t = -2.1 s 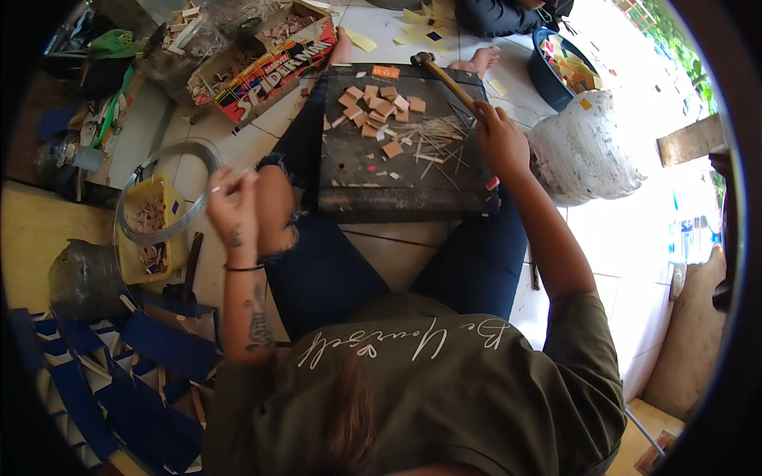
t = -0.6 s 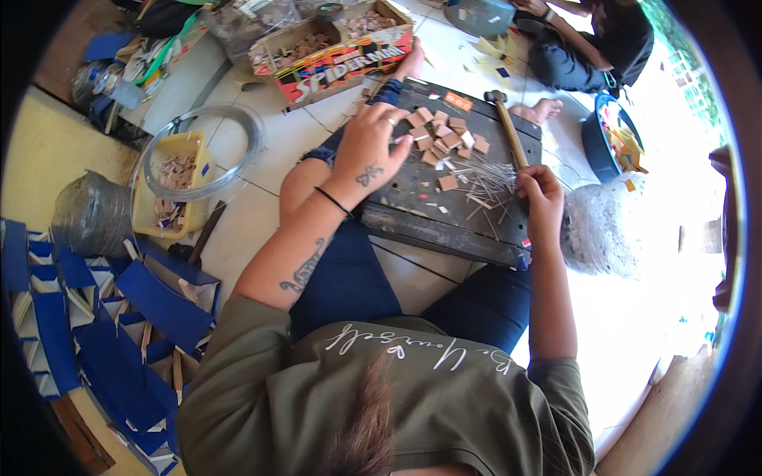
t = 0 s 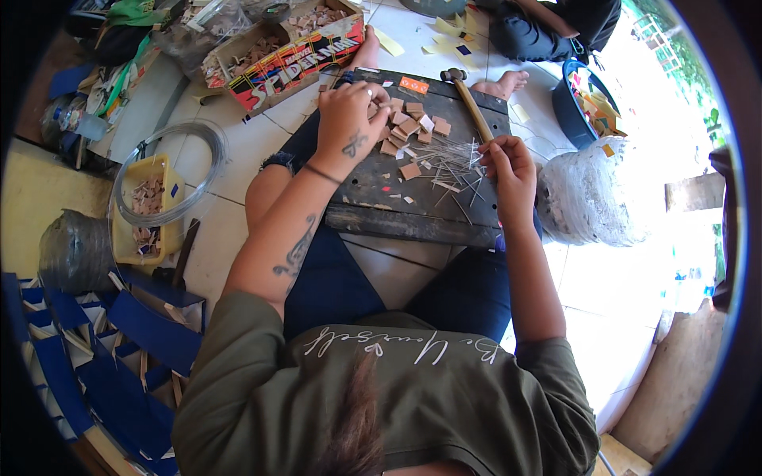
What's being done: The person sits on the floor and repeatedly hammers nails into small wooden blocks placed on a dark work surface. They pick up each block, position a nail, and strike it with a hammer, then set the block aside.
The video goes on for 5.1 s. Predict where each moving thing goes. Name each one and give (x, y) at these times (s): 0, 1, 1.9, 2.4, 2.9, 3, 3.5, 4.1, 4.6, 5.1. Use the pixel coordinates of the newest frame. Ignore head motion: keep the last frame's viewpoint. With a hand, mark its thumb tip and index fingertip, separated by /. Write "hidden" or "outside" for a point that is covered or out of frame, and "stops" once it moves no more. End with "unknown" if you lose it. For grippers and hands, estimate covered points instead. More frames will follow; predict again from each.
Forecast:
wooden-handled hammer: (479, 121) (479, 121) (479, 121) (479, 121) (479, 125) (479, 125) (489, 123) (492, 235) (483, 250) (480, 264)
small wooden block: (373, 108) (423, 185) (423, 186) (424, 178) (413, 185) stops
left hand: (390, 114)/(386, 109) (420, 192)/(419, 185) (422, 191)/(419, 185) (425, 186)/(422, 180) (426, 184)/(423, 186) (426, 185)/(423, 187) (426, 183)/(423, 186) (425, 182)/(421, 186) stops
right hand: (489, 146)/(486, 145) (435, 181)/(441, 174) (433, 180)/(437, 173) (431, 180)/(437, 169) (486, 151)/(495, 140) (488, 147)/(496, 138) (484, 162)/(493, 151) (505, 288)/(514, 245) (500, 283)/(509, 243) (496, 281)/(504, 242)

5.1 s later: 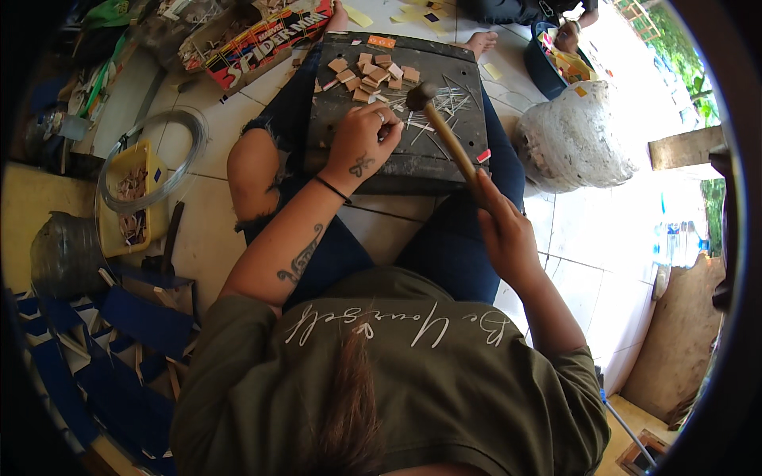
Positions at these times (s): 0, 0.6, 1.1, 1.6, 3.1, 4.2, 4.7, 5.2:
wooden-handled hammer: (454, 145) (466, 94) (431, 91) stops
thin metal nail: hidden hidden hidden hidden (413, 124) (395, 138) stops
left hand: (399, 125)/(392, 127) (382, 115)/(379, 115) (133, 189)/(138, 186) (197, 143)/(196, 135) (389, 145)/(387, 137) (387, 148)/(385, 141) (387, 148)/(384, 140) (393, 144)/(388, 139)
right hand: (483, 214)/(484, 168) (483, 150)/(479, 111) (472, 119)/(483, 84) (440, 116)/(436, 89) (417, 121)/(419, 117) (400, 137)/(404, 132) stops

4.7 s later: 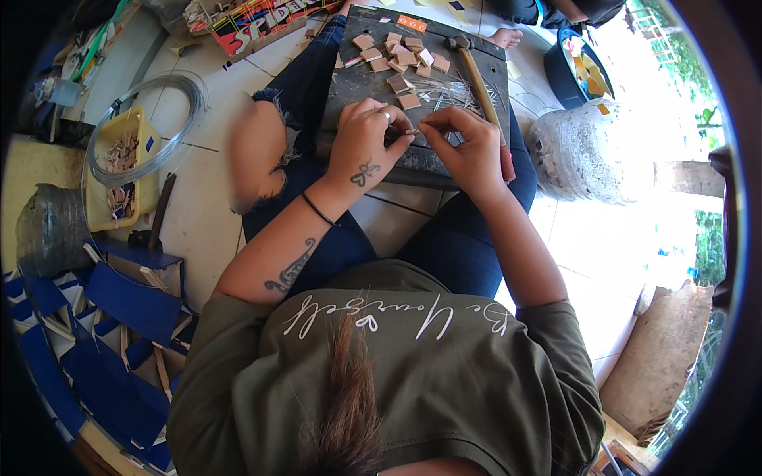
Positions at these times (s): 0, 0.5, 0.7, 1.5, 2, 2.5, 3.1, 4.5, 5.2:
wooden-handled hammer: (485, 99) (485, 99) (485, 99) (490, 169) (494, 202) (507, 175) (484, 89) (473, 74) (473, 74)
small wooden block: (410, 132) (409, 128) (402, 128) (396, 132) (395, 129) (395, 129) (404, 114) (432, 112) (413, 106)
thin metal nail: (418, 130) (417, 124) hidden hidden hidden hidden (439, 117) (447, 119) (426, 102)
left hand: (406, 137)/(405, 129) (414, 135)/(410, 129) (418, 131)/(413, 130) (414, 127)/(411, 127) (412, 125)/(409, 125) (412, 124)/(408, 124) (426, 115)/(422, 117) (437, 119)/(433, 118) (420, 119)/(419, 116)
right hand: (424, 129)/(428, 123) (419, 130)/(424, 124) (443, 115)/(463, 94) (501, 226)/(503, 185) (496, 234)/(503, 194) (504, 222)/(516, 184) (487, 117)/(495, 93) (447, 94)/(449, 96) (431, 110)/(438, 102)

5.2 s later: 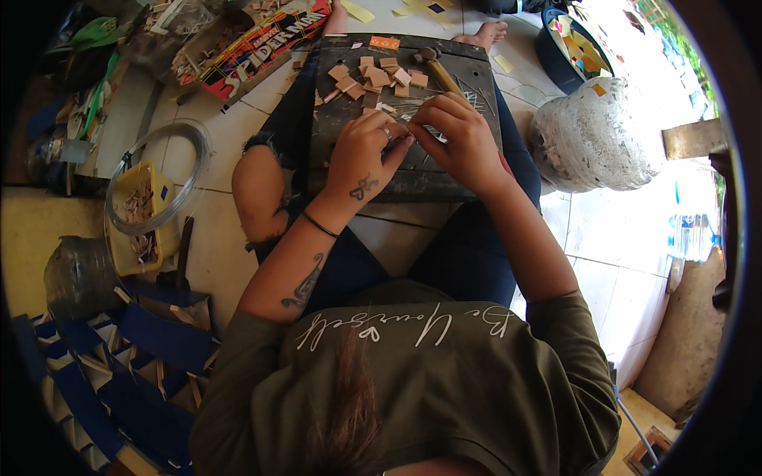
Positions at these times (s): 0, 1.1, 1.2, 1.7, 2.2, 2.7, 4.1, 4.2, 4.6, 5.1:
wooden-handled hammer: (450, 86) (477, 150) (476, 152) (471, 164) (494, 140) (460, 179) (487, 158) (487, 158) (488, 157) (465, 156)
small wooden block: (396, 130) hidden hidden hidden hidden (385, 152) (379, 135) (379, 134) (389, 137) hidden
thin metal nail: (407, 124) hidden hidden hidden hidden (398, 154) hidden hidden hidden hidden
left hand: (406, 141)/(404, 138) (410, 136)/(402, 138) (410, 136)/(403, 138) (411, 135)/(404, 139) (396, 136)/(389, 140) (390, 157)/(384, 155) (396, 142)/(395, 134) (396, 139)/(395, 131) (401, 130)/(396, 128) (401, 128)/(395, 131)
right hand: (413, 132)/(418, 122) (517, 222)/(516, 187) (520, 230)/(520, 189) (521, 234)/(519, 194) (527, 226)/(527, 189) (501, 242)/(498, 208) (512, 232)/(515, 200) (512, 232)/(515, 200) (513, 232)/(515, 199) (509, 229)/(507, 190)

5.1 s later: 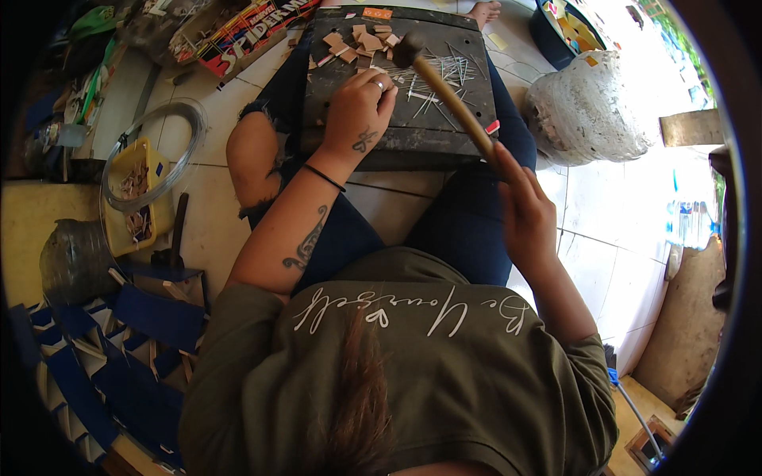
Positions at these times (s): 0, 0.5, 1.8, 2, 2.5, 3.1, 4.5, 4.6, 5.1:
wooden-handled hammer: (456, 107) (457, 102) (464, 106) (487, 83) (446, 127) (438, 131) (440, 130) (434, 140) (433, 140)
left hand: (394, 90)/(388, 93) (393, 89)/(387, 91) (393, 92)/(388, 92) (379, 92)/(375, 91) (362, 124)/(363, 117) (362, 125)/(366, 120) stops
right hand: (505, 184)/(500, 142) (507, 183)/(504, 140) (505, 179)/(501, 139) (514, 171)/(513, 136) (490, 192)/(485, 159) (484, 197)/(479, 163) stops

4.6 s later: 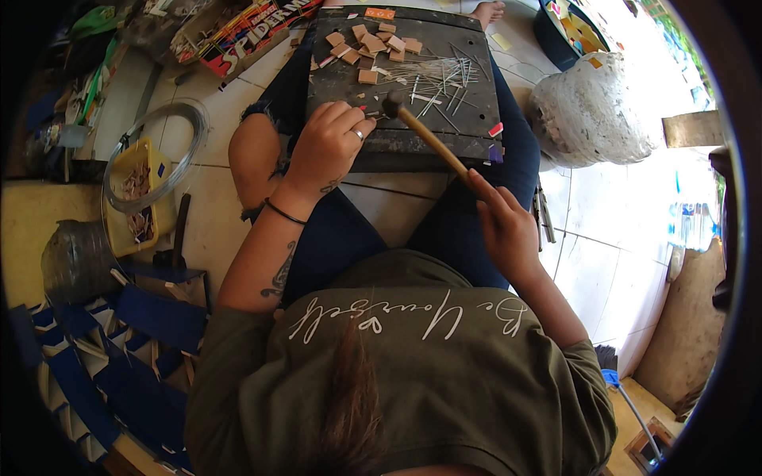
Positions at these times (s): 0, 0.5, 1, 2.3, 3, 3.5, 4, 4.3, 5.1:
wooden-handled hammer: (439, 146) (438, 146) (443, 45) (417, 20) stops
small wooden block: (367, 114) (368, 114) (310, 126) hidden hidden hidden hidden hidden hidden
small wooden block: hidden hidden hidden hidden (340, 52) (401, 111) (401, 111) (400, 110) (409, 117)
thin metal nail: (382, 115) (384, 116) (330, 103) hidden hidden hidden hidden hidden hidden
thin metal nail: hidden hidden hidden hidden (437, 39) (435, 54) (442, 58) (421, 88) (419, 99)
left hand: (363, 132)/(372, 124) (365, 133)/(371, 124) (314, 126)/(311, 116) (314, 70)/(308, 56) (339, 55)/(344, 39) (395, 113)/(397, 105) (394, 116)/(399, 107) (399, 115)/(400, 109) (402, 123)/(403, 112)
right hand: (484, 205)/(475, 169) (488, 204)/(480, 169) (488, 86)/(484, 61) (429, 73)/(427, 68) (440, 57)/(434, 52) (443, 50)/(436, 53) (444, 54)/(445, 55) (425, 84)/(424, 79) (423, 106)/(429, 100)

